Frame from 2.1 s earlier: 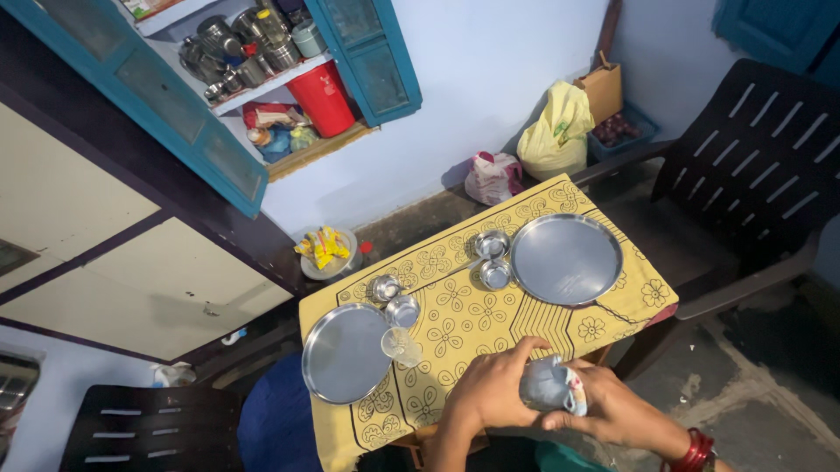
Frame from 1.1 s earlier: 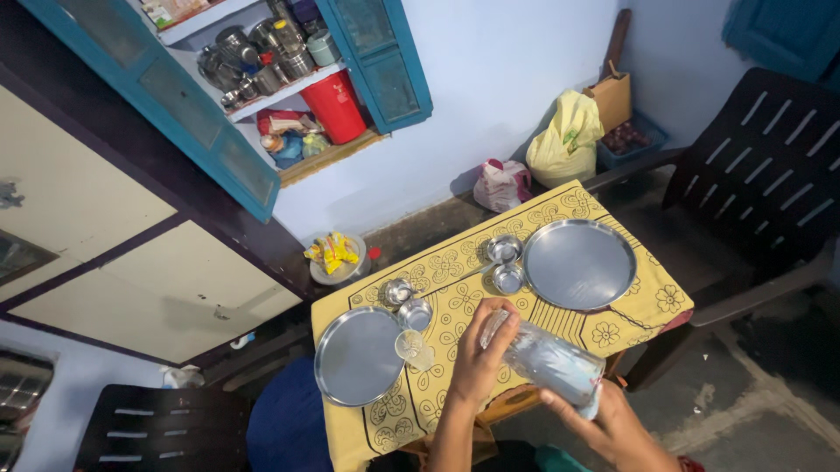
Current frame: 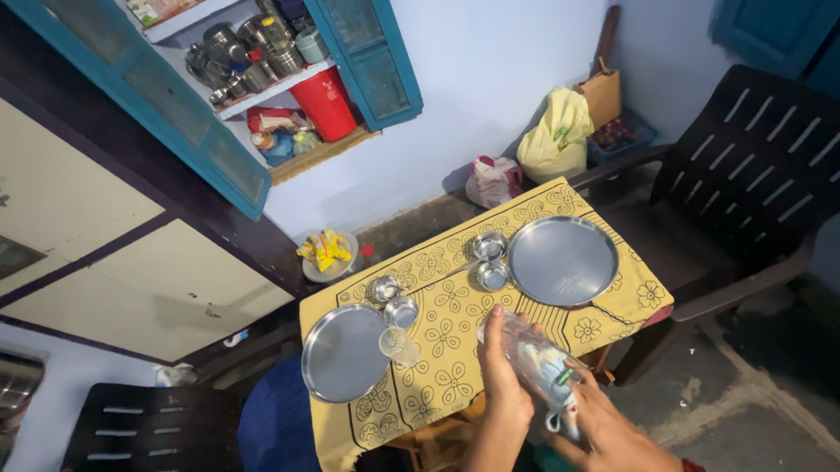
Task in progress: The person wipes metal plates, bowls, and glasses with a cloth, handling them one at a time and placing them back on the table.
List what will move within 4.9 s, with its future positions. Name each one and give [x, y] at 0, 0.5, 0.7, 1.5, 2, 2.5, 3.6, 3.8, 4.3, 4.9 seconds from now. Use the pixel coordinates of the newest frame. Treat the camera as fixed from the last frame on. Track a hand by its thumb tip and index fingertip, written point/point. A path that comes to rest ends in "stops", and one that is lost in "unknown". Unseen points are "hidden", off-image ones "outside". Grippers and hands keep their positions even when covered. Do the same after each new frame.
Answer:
light blue cloth: [551, 387] [556, 378] [555, 367] [529, 347] [499, 317] [495, 318] [509, 326] [529, 322] [509, 330] [504, 323]
clear drinking glass: [532, 362] [528, 361] [525, 365] [522, 342] [508, 315] [508, 317] [522, 324] [517, 314] [516, 323] [520, 332]
left hand: [495, 311]/[506, 311] [466, 327]/[501, 326] [464, 333]/[495, 334] [486, 317]/[491, 303] [470, 269]/[493, 279] [475, 262]/[493, 280] [496, 278]/[500, 293] [483, 271]/[491, 284] [486, 274]/[496, 287] [490, 278]/[501, 294]
right hand: [554, 443]/[545, 369] [593, 413]/[579, 383] [579, 388]/[593, 381] [546, 358]/[533, 338] [503, 350]/[499, 313] [503, 350]/[501, 323] [510, 364]/[505, 326] [518, 351]/[533, 326] [514, 356]/[526, 312] [531, 369]/[508, 329]

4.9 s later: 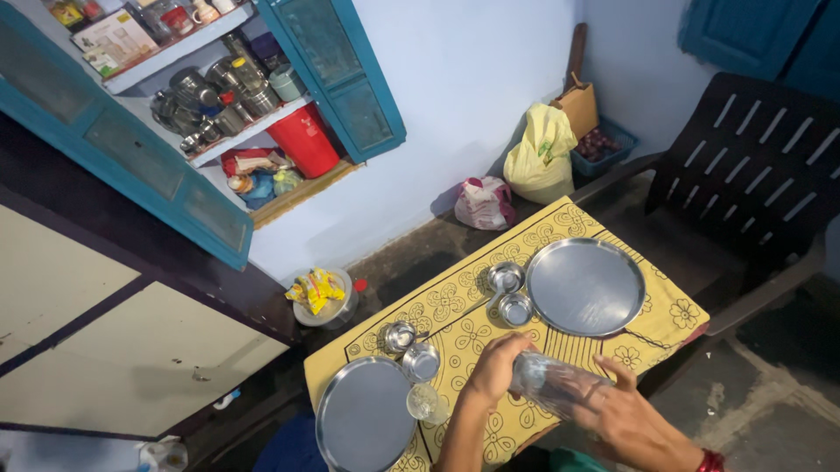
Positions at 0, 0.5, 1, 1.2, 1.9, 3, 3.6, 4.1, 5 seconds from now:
light blue cloth: [541, 378] [559, 373] [548, 373] [554, 404] [552, 342] [588, 403] [654, 435] [662, 439] [574, 357]
clear drinking glass: [562, 388] [553, 372] [555, 372] [550, 402] [540, 370] [565, 340] [563, 333] [548, 336] [548, 336]
small steel bowl: [514, 309] [514, 309] [514, 309] [514, 309] [514, 309] [514, 309] [514, 309] [526, 306] [578, 348]
left hand: [520, 331]/[534, 347] [526, 345]/[531, 339] [523, 330]/[525, 355] [554, 377]/[562, 375] [518, 324]/[558, 342] [587, 364]/[563, 321] [585, 351]/[556, 316] [524, 351]/[530, 324] [581, 404]/[583, 390]
right hand: [577, 426]/[548, 386] [570, 383]/[559, 365] [563, 420]/[546, 378] [569, 425]/[554, 387] [558, 382]/[554, 351] [586, 385]/[577, 375] [665, 423]/[651, 420] [674, 425]/[660, 423] [585, 370]/[579, 348]

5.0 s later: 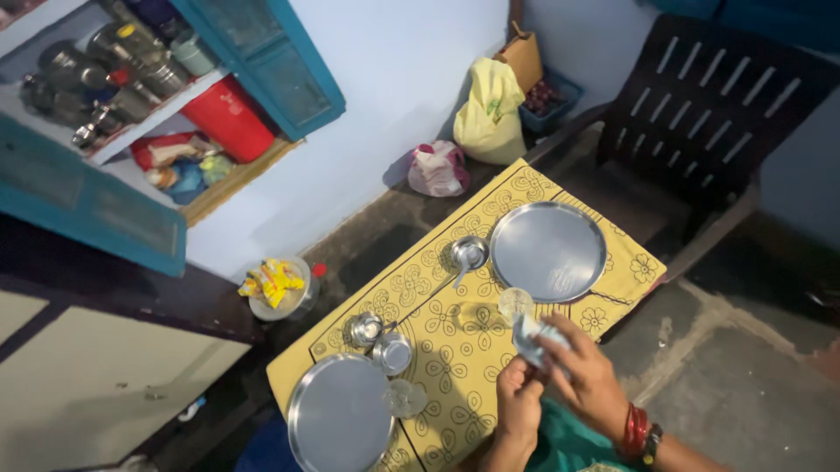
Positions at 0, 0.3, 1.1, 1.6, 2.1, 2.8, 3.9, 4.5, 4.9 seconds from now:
light blue cloth: [535, 340] [540, 318] [619, 303] [562, 380] [558, 373] [583, 403] [629, 445] [609, 363] [588, 469]
small steel bowl: [539, 327] [565, 349] [609, 336] [565, 357] [567, 362] [592, 384] [624, 418] [589, 440] [565, 445]
left hand: [546, 377]/[548, 362] [569, 377]/[568, 376] [588, 351]/[591, 342] [530, 322]/[555, 319] [542, 333]/[562, 330] [570, 345]/[591, 342] [622, 395]/[617, 370] [549, 390]/[569, 390] [556, 416]/[552, 398]
right hand: [547, 352]/[540, 331] [560, 302]/[546, 311] [640, 275]/[618, 286] [563, 411]/[567, 378] [560, 396]/[564, 357] [572, 428]/[571, 401] [623, 458]/[596, 419] [612, 417]/[577, 408] outside/[559, 445]

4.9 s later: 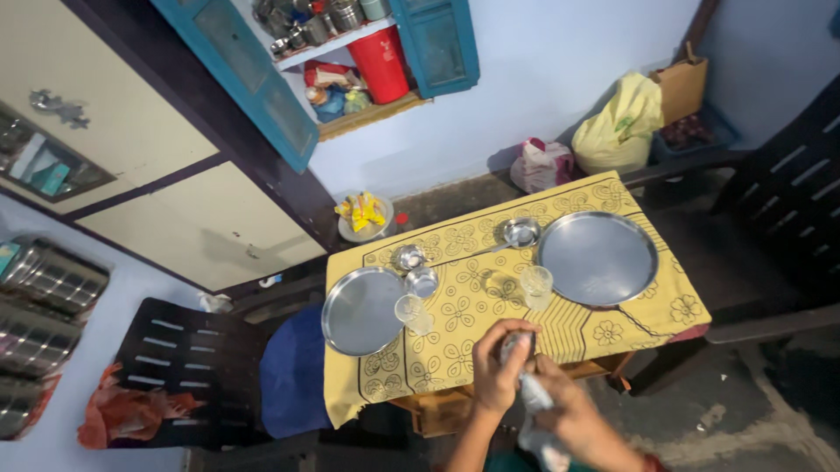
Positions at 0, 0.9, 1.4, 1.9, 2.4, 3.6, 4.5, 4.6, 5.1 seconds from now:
light blue cloth: [538, 416] [508, 332] [457, 308] [506, 322] [479, 267] [600, 427] [570, 408] [567, 405] [599, 313]
small steel bowl: [517, 351] [457, 317] [440, 295] [469, 281] [470, 276] [527, 268] stops
steel spoon: [500, 246] [500, 246] [500, 246] [500, 246] [500, 246] [500, 246] [520, 245] [515, 246] [540, 275]
left hand: [523, 338]/[528, 330] [452, 296]/[469, 296] [437, 281]/[455, 284] [448, 291]/[459, 289] [483, 311]/[491, 300] [519, 289]/[525, 289] [516, 240]/[522, 258] [516, 239]/[523, 254] [556, 320]/[553, 328]
right hand: [537, 419]/[522, 387] [484, 374]/[467, 346] [452, 352]/[451, 335] [508, 270]/[496, 285] [489, 258]/[484, 247] [614, 387]/[603, 393] [585, 413]/[581, 396] [580, 418]/[581, 399] [623, 300]/[614, 291]

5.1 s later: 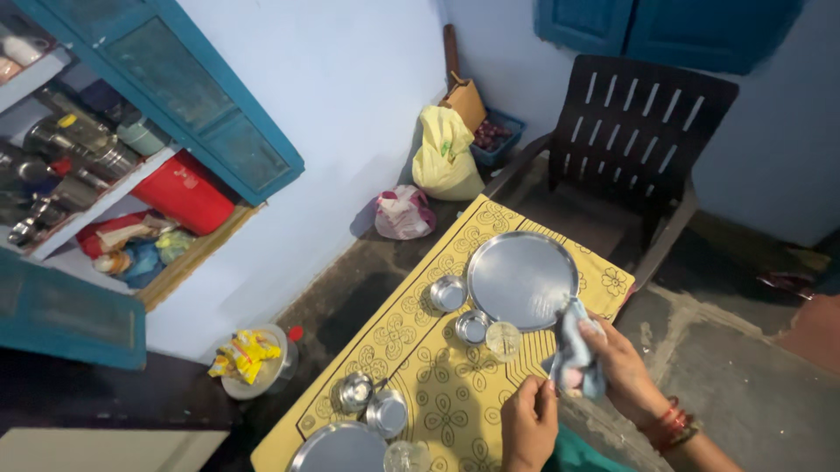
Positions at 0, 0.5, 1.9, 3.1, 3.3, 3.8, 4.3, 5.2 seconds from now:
light blue cloth: [576, 351] [601, 360] [593, 440] outside [551, 466] [550, 428] [563, 407] [622, 357]
steel spoon: [495, 336] [584, 382] [570, 399] [520, 443] [492, 426] [459, 373] [468, 344] [460, 350]
left hand: [548, 383]/[550, 392] [584, 398]/[583, 409] [551, 359]/[573, 363] [472, 403]/[499, 395] [433, 388]/[453, 377] [456, 342]/[455, 336] [469, 329]/[464, 328] [462, 292]/[460, 292]
right hand: [589, 329]/[572, 321] [611, 327]/[587, 350] [568, 417]/[569, 439] [542, 456]/outside [528, 453]/[537, 470] [525, 406]/[527, 419] [542, 379]/[543, 392] [633, 327]/[622, 328]

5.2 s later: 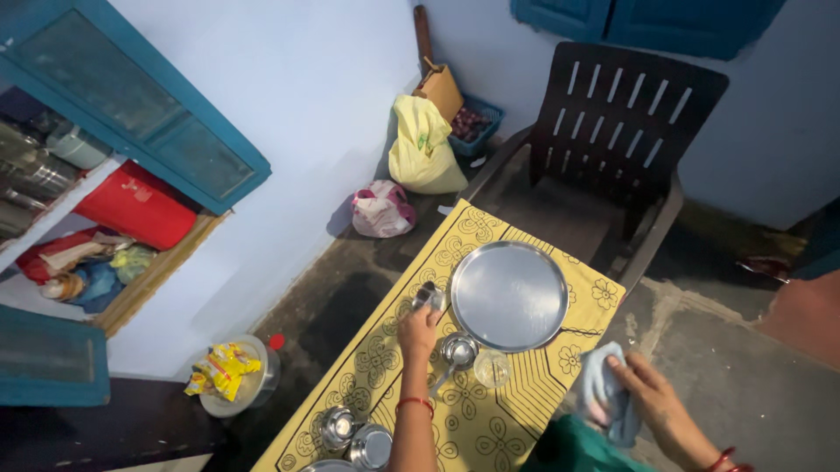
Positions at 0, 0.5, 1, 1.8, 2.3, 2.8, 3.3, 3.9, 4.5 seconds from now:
light blue cloth: [605, 392] [587, 327] [615, 325] [711, 377] [689, 424] [678, 441] outside outside [549, 455]
small steel bowl: [428, 300] [563, 334] [598, 358] [643, 381] [672, 396] [627, 448] outside outside [556, 468]
left hand: [438, 316]/[435, 315] [570, 364]/[570, 339] [593, 388]/[598, 372] [624, 423]/[636, 399] [651, 425]/[651, 424] [610, 454]/[592, 407] [568, 467]/[605, 443] [568, 461]/[588, 435] [506, 448]/[532, 419]
right hand: [616, 361]/[603, 359] [572, 350]/[566, 327] [629, 318]/[603, 319] [652, 411]/[641, 367] [667, 327]/[637, 344] [675, 458]/[670, 440] outside outside outside

